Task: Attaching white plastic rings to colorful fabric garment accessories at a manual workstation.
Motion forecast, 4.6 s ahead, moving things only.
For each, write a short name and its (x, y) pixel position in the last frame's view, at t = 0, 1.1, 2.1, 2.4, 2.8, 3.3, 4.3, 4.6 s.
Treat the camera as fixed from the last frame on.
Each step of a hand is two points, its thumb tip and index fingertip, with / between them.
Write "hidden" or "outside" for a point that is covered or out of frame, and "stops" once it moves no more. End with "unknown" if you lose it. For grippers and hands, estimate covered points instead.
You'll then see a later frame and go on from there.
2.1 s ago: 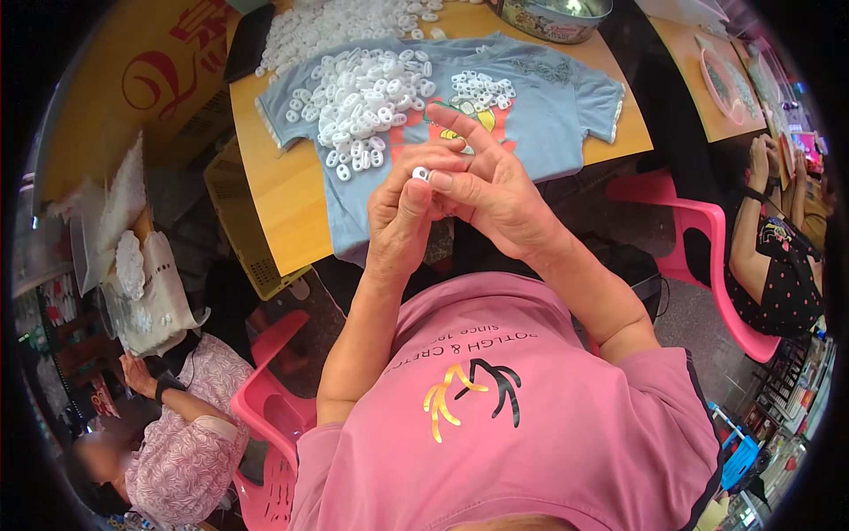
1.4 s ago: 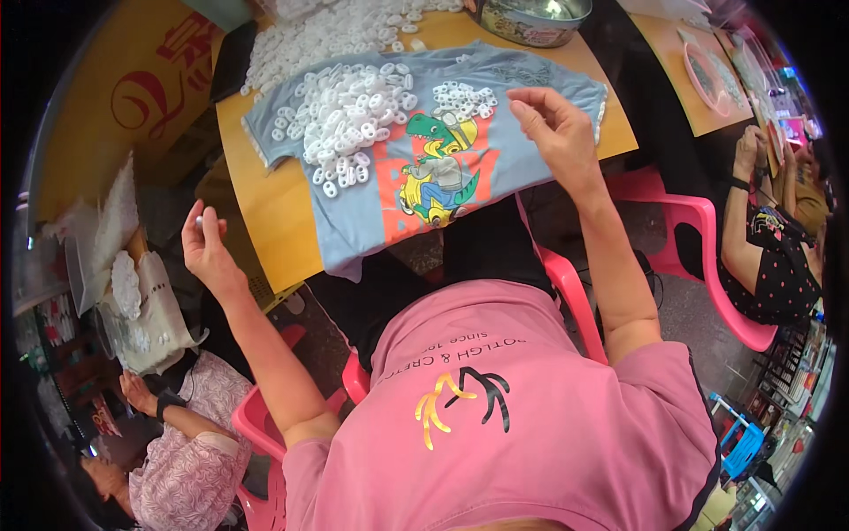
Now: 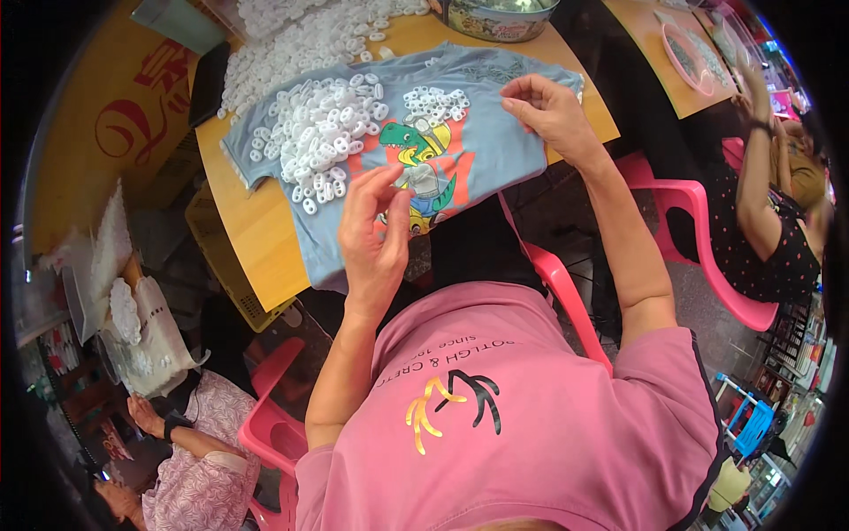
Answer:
small white two-hole plastic insert: hidden hidden hidden (438, 103) (442, 117) (428, 133) (433, 141) (437, 141)
left hand: (406, 196)/(400, 171) (492, 119)/(492, 120) (450, 121)/(452, 106) (438, 108)/(436, 102) (435, 119)/(442, 115) (427, 137)/(430, 134) (436, 146)/(432, 146) (440, 149)/(433, 149)
right hand: (505, 102)/(504, 98) (509, 110)/(502, 85) (508, 112)/(496, 106) (507, 112)/(495, 104) (477, 111)/(460, 109) (456, 117)/(442, 117) (448, 132)/(433, 99) (450, 134)/(435, 97)

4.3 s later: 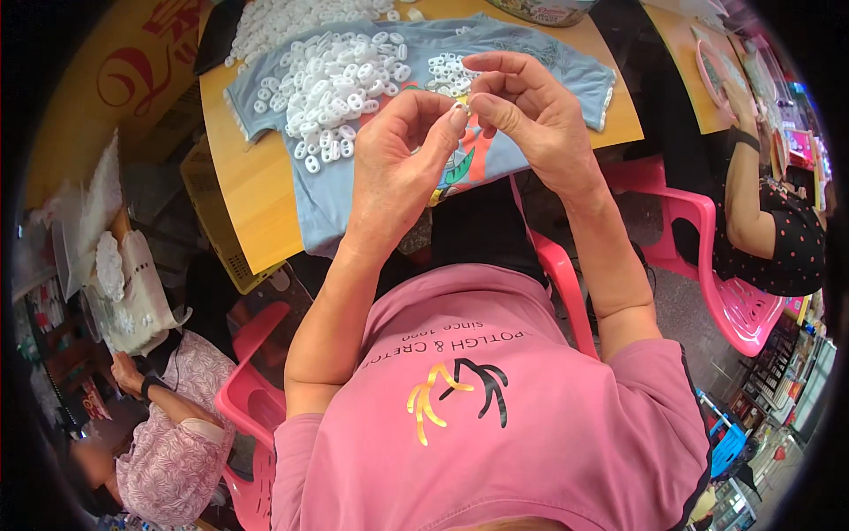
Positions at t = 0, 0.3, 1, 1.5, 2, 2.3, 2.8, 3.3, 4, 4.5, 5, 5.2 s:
small white two-hole plastic insert: (460, 109) (464, 109) (464, 113) (455, 105) (445, 105) (446, 109) (454, 129) (437, 128) (442, 150) (386, 175) (307, 196) (328, 182)
left hand: (464, 114)/(457, 114) (467, 118)/(458, 118) (465, 122)/(459, 123) (457, 111)/(452, 116) (447, 107)/(446, 114) (447, 113)/(446, 120) (454, 133)/(449, 139) (433, 128)/(437, 136) (438, 155)/(437, 160) (382, 183)/(387, 185) (305, 202)/(313, 199) (322, 187)/(333, 183)

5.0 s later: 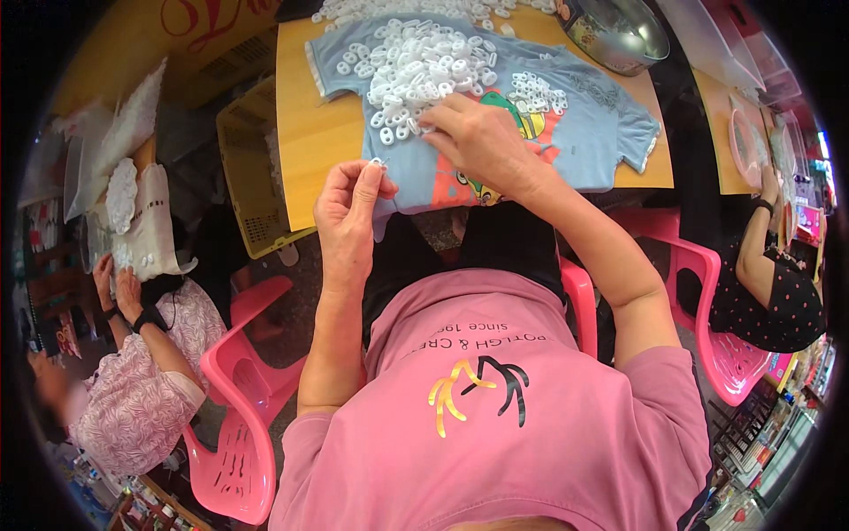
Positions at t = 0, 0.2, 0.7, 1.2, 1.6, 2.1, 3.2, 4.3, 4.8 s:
small white two-hole plastic insert: (377, 163) (404, 154) (453, 149) (470, 133) (473, 131) (474, 131) (467, 127) hidden hidden
white oval two-hole plastic shell: hidden (445, 129) (480, 130) (498, 124) (496, 122) (496, 119) (481, 124) (464, 163) (357, 149)
left hand: (374, 167)/(381, 168) (399, 157)/(407, 157) (447, 152)/(455, 149) (463, 137)/(468, 136) (470, 133)/(474, 137) (471, 133)/(472, 137) (466, 131)/(469, 143) (450, 159)/(497, 154) (354, 147)/(377, 124)
right hand: (433, 132)/(433, 120) (450, 140)/(443, 124) (488, 135)/(475, 117) (513, 128)/(491, 108) (510, 130)/(491, 107) (505, 130)/(494, 105) (492, 133)/(480, 109) (478, 166)/(476, 88) (472, 161)/(462, 95)

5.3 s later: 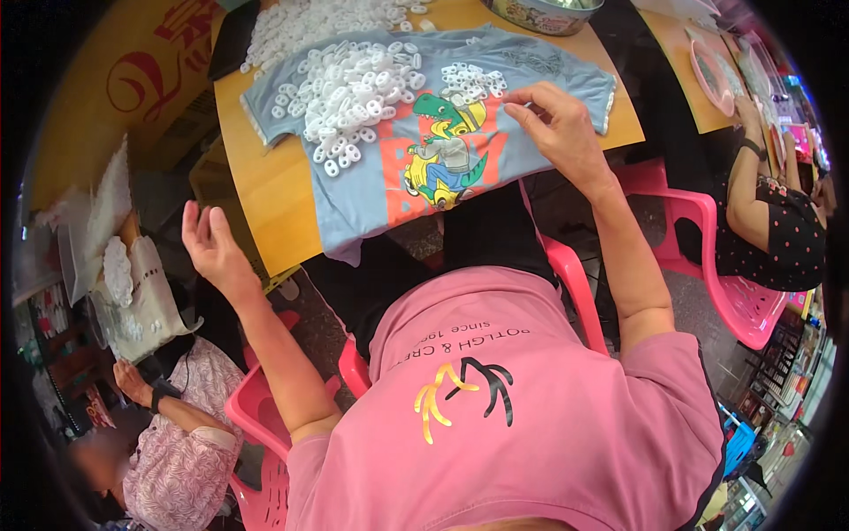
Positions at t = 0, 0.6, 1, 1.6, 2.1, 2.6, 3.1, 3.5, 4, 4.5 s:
small white two-hole plastic insert: hidden hidden (478, 93) (490, 78) (479, 111) (477, 124) (483, 127) (489, 129) (495, 132) (490, 150)
left hand: (216, 208)/(195, 202) (449, 182)/(451, 159) (438, 173)/(442, 155) (449, 142)/(456, 130) (474, 117)/(474, 118) (471, 130)/(468, 121) (471, 140)/(477, 125) (473, 133)/(473, 122) (491, 138)/(488, 128) (480, 153)/(479, 144)
right hand: (514, 106)/(510, 96) (478, 101)/(477, 92) (491, 96)/(490, 90) (497, 80)/(497, 78) (494, 108)/(480, 111) (494, 122)/(483, 125) (492, 130)/(483, 130) (491, 142)/(488, 133) (511, 136)/(504, 128) (547, 82)/(547, 78)

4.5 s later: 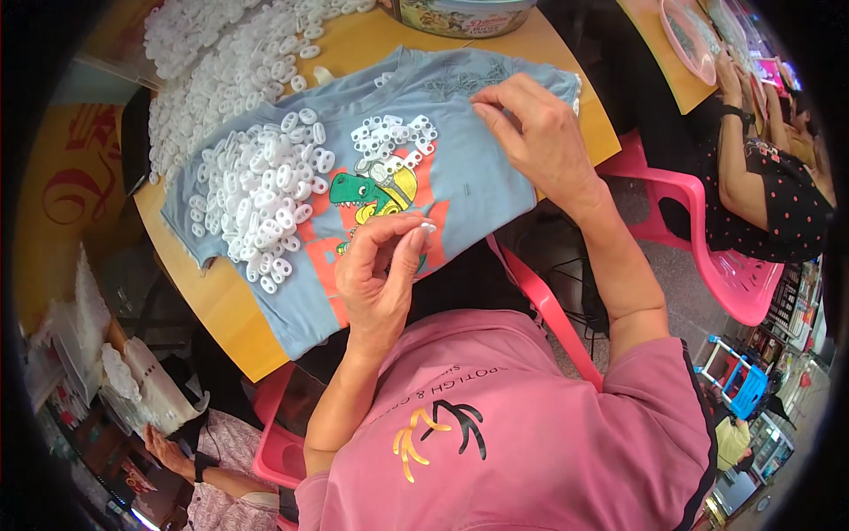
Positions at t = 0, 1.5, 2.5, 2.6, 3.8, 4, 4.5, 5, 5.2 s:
small white two-hole plastic insert: (427, 227) (386, 212) (394, 234) (394, 234) (391, 248) (385, 248) (371, 247) (380, 251) (388, 251)
left hand: (415, 234)/(413, 222) (378, 218)/(376, 207) (391, 242)/(383, 226) (389, 242)/(382, 226) (395, 261)/(383, 249) (390, 252)/(381, 245) (370, 257)/(365, 243) (384, 259)/(374, 245) (389, 263)/(381, 247)
right hand: (488, 108)/(488, 101) (480, 184)/(477, 176) (421, 206)/(413, 193) (419, 206)/(411, 193) (396, 237)/(399, 230) (385, 237)/(390, 233) (393, 239)/(390, 223) (392, 253)/(400, 241) (399, 248)/(404, 242)

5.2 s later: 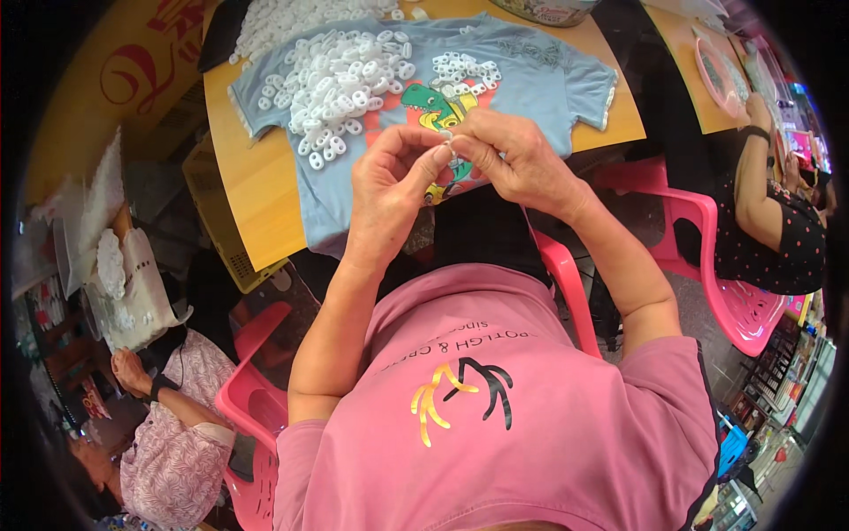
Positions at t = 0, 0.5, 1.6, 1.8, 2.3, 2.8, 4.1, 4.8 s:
small white two-hole plastic insert: (447, 143) (449, 157) (391, 138) (385, 133) (409, 135) (419, 129) stops
white oval two-hole plastic shell: hidden hidden hidden (423, 77) (434, 108) (441, 117) (446, 98) (430, 121)
left hand: (448, 149)/(441, 141) (446, 160)/(445, 160) (388, 142)/(394, 142) (384, 137)/(389, 136) (405, 144)/(406, 132) (413, 139)/(414, 127) (424, 126)/(424, 130) (421, 128)/(423, 132)
right hand: (458, 142)/(462, 143) (460, 160)/(465, 156) (421, 68)/(417, 55) (435, 73)/(427, 63) (450, 97)/(430, 94) (446, 119)/(435, 103) (459, 107)/(456, 95) (444, 127)/(433, 107)

